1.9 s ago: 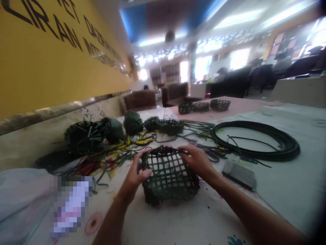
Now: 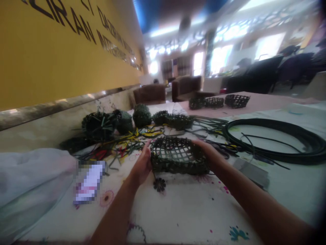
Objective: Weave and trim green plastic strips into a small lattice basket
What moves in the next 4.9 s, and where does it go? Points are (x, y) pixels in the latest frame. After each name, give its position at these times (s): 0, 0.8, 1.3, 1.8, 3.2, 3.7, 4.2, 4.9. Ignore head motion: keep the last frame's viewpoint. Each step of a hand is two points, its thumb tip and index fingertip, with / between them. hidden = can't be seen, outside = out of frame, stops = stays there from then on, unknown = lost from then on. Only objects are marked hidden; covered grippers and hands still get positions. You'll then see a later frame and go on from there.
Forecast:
dark green woven lattice basket: (177, 157) (175, 153) (168, 153) (168, 154) (159, 147) (167, 147) (157, 152) (164, 161)
left hand: (150, 146)/(152, 140) (151, 146)/(150, 142) (143, 144)/(151, 145) (149, 148)/(151, 149) unknown
right hand: (191, 142)/(189, 146) (195, 134)/(184, 140) (188, 151)/(182, 132) (184, 145)/(181, 136) (177, 154)/(175, 142) (184, 142)/(177, 144) (174, 152)/(165, 165) (178, 160)/(176, 169)

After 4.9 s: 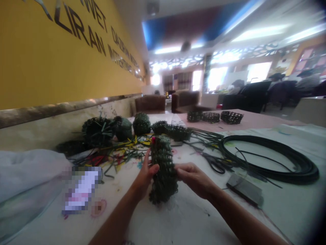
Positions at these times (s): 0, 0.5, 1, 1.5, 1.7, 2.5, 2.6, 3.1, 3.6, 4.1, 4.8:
dark green woven lattice basket: (163, 170) (163, 171) (166, 173) (165, 173) (165, 173) (169, 165) (169, 164) (174, 164) (173, 163) (173, 164) (167, 165)
left hand: (158, 164)/(151, 148) (161, 165)/(151, 150) (162, 168)/(154, 150) (163, 169)/(154, 151) (162, 168)/(153, 151) (163, 169)/(161, 163) (162, 169)/(162, 166) (163, 171)/(166, 171) (163, 170)/(167, 173) (160, 177)/(167, 175) (158, 173)/(161, 173)
right hand: (177, 170)/(174, 180) (176, 172)/(184, 183) (179, 180)/(180, 187) (180, 180)/(181, 187) (178, 179)/(178, 185) (174, 168)/(170, 175) (173, 170)/(170, 176) (171, 172)/(168, 178) (168, 173)/(172, 179) (167, 175)/(171, 180) (170, 179)/(166, 184)

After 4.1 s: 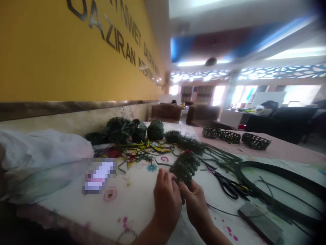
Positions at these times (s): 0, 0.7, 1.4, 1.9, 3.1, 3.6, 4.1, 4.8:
dark green woven lattice basket: (183, 171) (178, 171) (178, 172) (177, 173) (177, 172) (178, 172) stops
left hand: (170, 180)/(177, 181) (169, 177)/(171, 177) (170, 180)/(171, 179) (177, 186)/(166, 167) (177, 186)/(170, 177) (177, 186)/(170, 176) (177, 187)/(173, 180) (178, 187)/(171, 180)
right hand: (177, 181)/(180, 186) (180, 183)/(174, 188) (177, 181)/(175, 188) (191, 174)/(176, 172) (180, 183)/(172, 182) (180, 181)/(173, 181) (177, 182)/(172, 177) (181, 188)/(173, 181)

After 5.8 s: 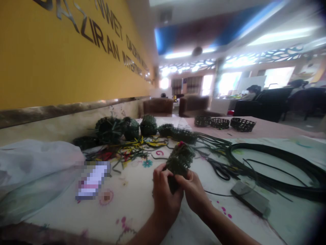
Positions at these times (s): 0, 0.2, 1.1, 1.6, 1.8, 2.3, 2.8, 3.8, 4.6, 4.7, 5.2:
dark green woven lattice basket: (178, 165) (177, 165) (170, 164) (173, 165) (172, 164) (171, 164) (169, 162) (169, 163) (165, 162) (166, 162) (169, 165)
left hand: (177, 183)/(173, 175) (176, 182)/(172, 175) (171, 179)/(166, 174) (172, 178)/(167, 174) (172, 179)/(167, 174) (173, 177)/(163, 168) (166, 175)/(159, 165) (160, 171)/(155, 165) (157, 171)/(155, 165) (160, 172)/(158, 167) (163, 174)/(162, 175)
right hand: (174, 176)/(173, 176) (173, 176)/(170, 174) (172, 176)/(167, 176) (175, 177)/(168, 176) (172, 176)/(166, 173) (180, 165)/(169, 170) (177, 173)/(169, 173) (166, 188)/(158, 175) (185, 173)/(177, 166) (187, 172)/(178, 166) (190, 173)/(183, 170)

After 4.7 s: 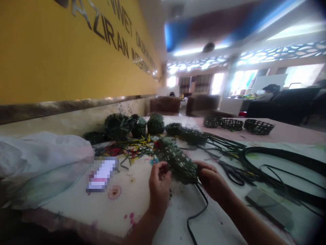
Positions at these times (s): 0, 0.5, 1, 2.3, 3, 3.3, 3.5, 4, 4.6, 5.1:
dark green woven lattice basket: (176, 162) (180, 165) (181, 166) (181, 168) (179, 170) (180, 171) (181, 173) (179, 176) (178, 181) (178, 181)
left hand: (170, 171)/(167, 166) (174, 174)/(171, 175) (176, 172)/(171, 171) (163, 163)/(169, 161) (163, 164)/(160, 157) (163, 164)/(160, 158) (163, 160)/(154, 150) (162, 153)/(165, 148) (164, 155)/(165, 155) (165, 154)/(164, 155)
right hand: (199, 174)/(189, 166) (203, 175)/(196, 171) (204, 174)/(194, 169) (196, 160)/(192, 150) (193, 163)/(190, 150) (195, 161)/(190, 151) (195, 161)/(189, 151) (192, 162)/(186, 154) (190, 164)/(184, 161) (189, 164)/(184, 162)

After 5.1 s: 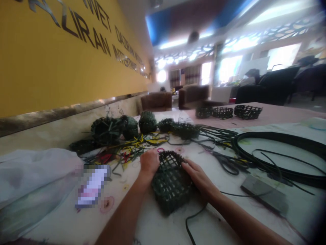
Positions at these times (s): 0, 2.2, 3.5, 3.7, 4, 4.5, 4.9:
dark green woven lattice basket: (172, 182) (176, 191) (178, 196) (177, 195) (177, 193) stops
left hand: (157, 154)/(157, 156) (157, 157)/(159, 157) (164, 161)/(165, 153) (157, 152)/(161, 151) (160, 158)/(160, 157) (159, 160)/(163, 155) (160, 162)/(163, 161)

